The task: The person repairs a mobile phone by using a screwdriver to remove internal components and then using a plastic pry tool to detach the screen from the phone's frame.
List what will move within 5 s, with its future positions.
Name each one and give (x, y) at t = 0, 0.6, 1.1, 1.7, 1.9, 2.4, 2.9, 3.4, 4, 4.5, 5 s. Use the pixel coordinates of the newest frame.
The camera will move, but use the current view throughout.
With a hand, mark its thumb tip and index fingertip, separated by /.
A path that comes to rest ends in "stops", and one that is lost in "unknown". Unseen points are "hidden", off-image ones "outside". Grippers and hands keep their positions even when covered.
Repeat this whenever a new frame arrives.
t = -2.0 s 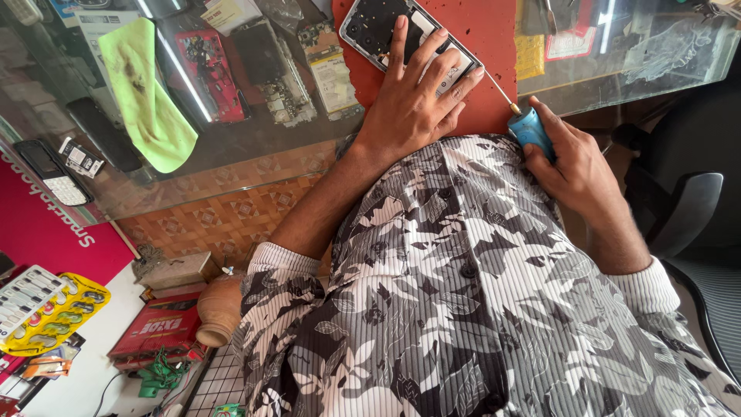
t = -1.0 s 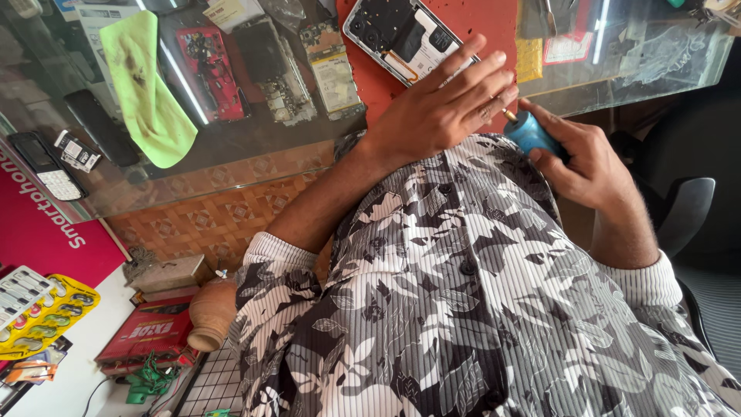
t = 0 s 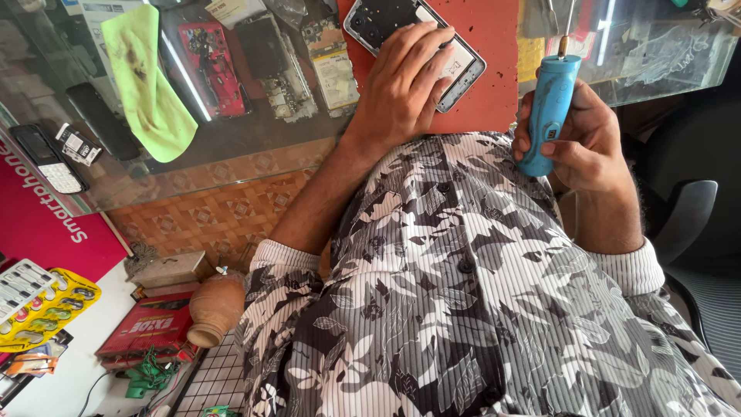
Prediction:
blue electric rotary tool: (549, 111) (541, 103) (312, 176) (248, 139) (231, 129) (194, 107) stops
thin metal scraper tool: hidden hidden outside outside outside outside outside (527, 124) (521, 118) (526, 114) (517, 113)
left hand: (451, 75)/(449, 44) (444, 80)/(445, 55) (338, 194)/(336, 164) (189, 123)/(161, 106) (196, 91)/(161, 71) (278, 181)/(263, 171) (438, 111)/(400, 69) (464, 108)/(457, 46) (457, 104)/(461, 53) stops
right hand: (544, 145)/(541, 89) (534, 139)/(543, 70) (418, 175)/(403, 127) (459, 84)/(457, 80) (479, 78)/(479, 74) outside outside (513, 105)/(503, 83) (503, 89)/(493, 67) (506, 80)/(496, 66) (498, 82)/(488, 62)

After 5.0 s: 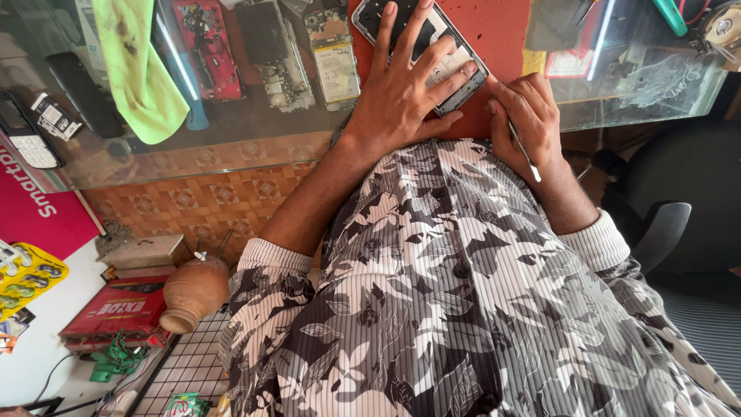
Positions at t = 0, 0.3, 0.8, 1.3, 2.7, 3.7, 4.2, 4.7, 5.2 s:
smartphone with back cover removed: (420, 47) (419, 49) (420, 48) (414, 46) (414, 43) (420, 44) (417, 70) (425, 85) (425, 85)
thin metal scraper tool: (513, 130) (510, 123) (510, 125) (492, 110) (530, 140) outside outside stops
left hand: (456, 116)/(467, 68) (458, 119)/(466, 68) (460, 116)/(465, 67) (456, 113)/(458, 66) (460, 116)/(451, 57) (424, 82)/outside (396, 26)/(382, 4) outside outside
right hand: (498, 98)/(491, 79) (493, 95)/(486, 73) (492, 90)/(485, 69) (478, 71)/(469, 52) (517, 110)/(511, 96) outside outside outside outside

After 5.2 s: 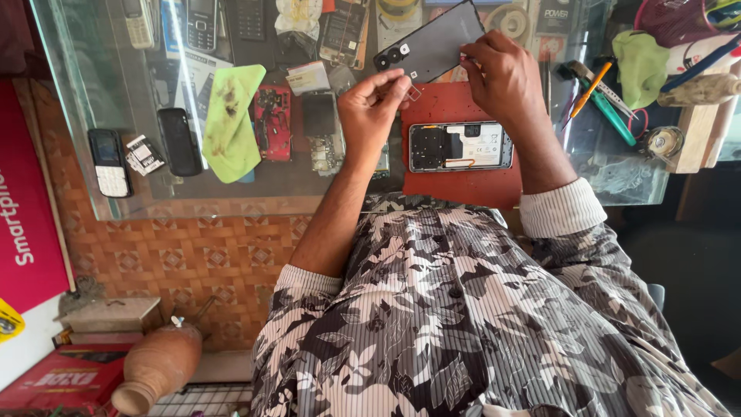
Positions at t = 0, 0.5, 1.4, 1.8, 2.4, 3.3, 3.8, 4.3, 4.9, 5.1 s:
smartphone with back cover removed: (460, 146) (460, 146) (460, 146) (460, 146) (460, 146) (460, 146) (458, 151) (450, 131) (501, 158) (508, 158)
small SIM card tray: (410, 94) (411, 101) (464, 162) (476, 161) (486, 163) (470, 174) (351, 147) (348, 134) (450, 156) (459, 164)
left hand: (404, 82)/(403, 72) (401, 103)/(400, 91) (450, 172)/(449, 159) (451, 168)/(448, 161) (463, 175)/(460, 171) (480, 186)/(481, 161) (367, 142)/(368, 135) (363, 126)/(361, 118) (473, 159)/(477, 139) (481, 168)/(485, 144)
right hand: (463, 58)/(462, 47) (460, 69)/(465, 57) (513, 172)/(516, 168) (518, 175)/(524, 173) (515, 184)/(522, 171) (495, 173)/(500, 171) (434, 184)/(437, 125) (440, 138)/(423, 103) (535, 142)/(521, 118) (544, 142)/(528, 119)

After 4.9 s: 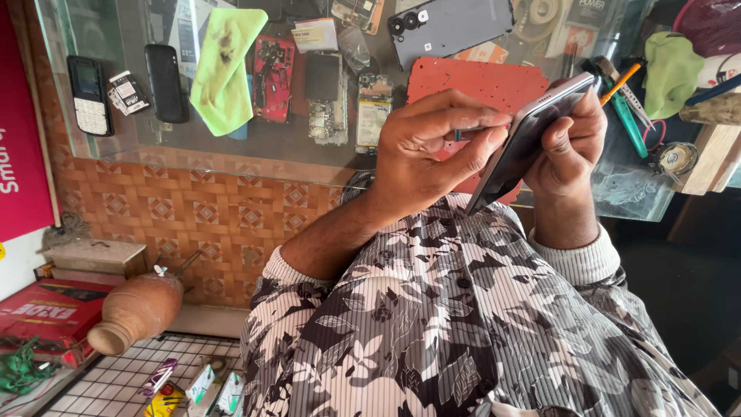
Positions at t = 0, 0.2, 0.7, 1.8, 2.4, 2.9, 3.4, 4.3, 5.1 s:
smartphone with back cover removed: (523, 141) (531, 142) (544, 143) (530, 176) (500, 134) (456, 133) (461, 135) (465, 155) (594, 205)
small SIM card tray: (472, 132) (480, 141) (494, 145) hidden hidden hidden hidden hidden hidden
small yellow pry pick: hidden hidden hidden hidden hidden hidden (664, 173) (509, 149) (611, 215)
left hand: (495, 138)/(504, 116) (503, 149)/(512, 122) (498, 160)/(506, 133) (472, 165)/(514, 126) (485, 125)/(497, 73) (467, 115)/(466, 98) (478, 120)/(457, 112) (453, 121)/(447, 82) (556, 214)/(554, 180)
right hand: (561, 128)/(549, 101) (570, 129)/(555, 103) (559, 150)/(574, 119) (540, 156)/(537, 129) (515, 115)/(517, 95) (696, 168)/(703, 158) (668, 188)/(673, 186) (505, 146)/(505, 131) (616, 236)/(653, 232)

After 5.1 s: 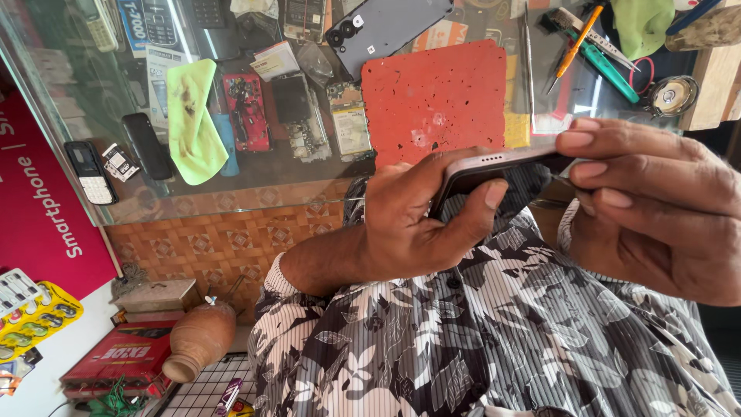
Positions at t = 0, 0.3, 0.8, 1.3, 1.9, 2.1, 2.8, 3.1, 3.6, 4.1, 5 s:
smartphone with back cover removed: (504, 183) (503, 184) (502, 188) (496, 187) (433, 148) (429, 147) (457, 152) stops
small yellow pry pick: (564, 177) (561, 177) (557, 177) (543, 174) (515, 111) (488, 100) (514, 107) (510, 111) (496, 107) (520, 104) (505, 107)
left hand: (497, 191)/(487, 157) (499, 197)/(487, 161) (500, 201)/(491, 167) (504, 190)/(499, 155) (437, 102)/(439, 79) (429, 105)/(425, 72) (467, 116)/(467, 90) (469, 118)/(467, 92) (469, 119)/(467, 94) (468, 120)/(467, 94) (474, 125)/(472, 101)
right hand: (578, 197)/(603, 190) (579, 189)/(596, 179) (557, 184)/(588, 177) (577, 197)/(570, 180) (503, 89)/(496, 83) (471, 93)/(477, 86) (508, 100)/(520, 100) (499, 106)/(516, 103) (490, 106)/(510, 109) (509, 102)/(527, 106) (491, 108)/(511, 114)

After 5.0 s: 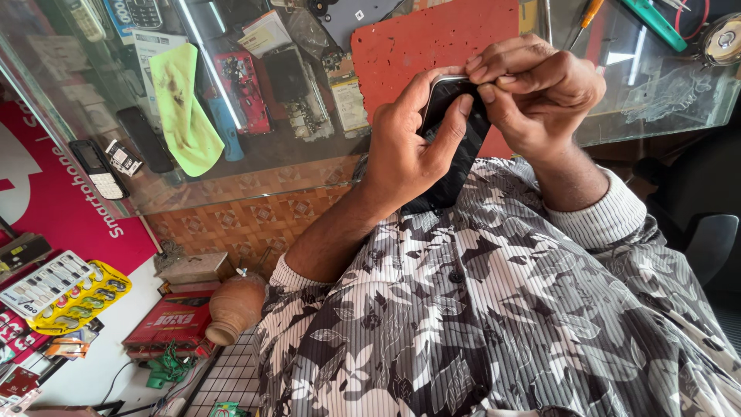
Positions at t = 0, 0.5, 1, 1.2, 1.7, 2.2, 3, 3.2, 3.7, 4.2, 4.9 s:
small yellow pry pick: (504, 80) (523, 80) (506, 87) (522, 88) (523, 88) (525, 87) (525, 88) (519, 88) (536, 99) (540, 102) (524, 100)
left hand: (467, 104)/(465, 75) (467, 107)/(466, 79) (471, 108)/(468, 79) (475, 112)/(472, 87) (476, 113)/(473, 87) (476, 113)/(475, 86) (471, 111)/(468, 86) (471, 112)/(468, 89) (472, 120)/(472, 95) (474, 123)/(474, 98) (478, 123)/(475, 99)
right hand: (486, 83)/(512, 87) (510, 83)/(535, 84) (485, 90)/(514, 94) (487, 84)/(517, 96) (491, 92)/(528, 99) (497, 94)/(533, 102) (495, 89)/(526, 98) (491, 93)/(523, 101) (517, 103)/(550, 109) (519, 105)/(548, 110) (493, 101)/(525, 114)

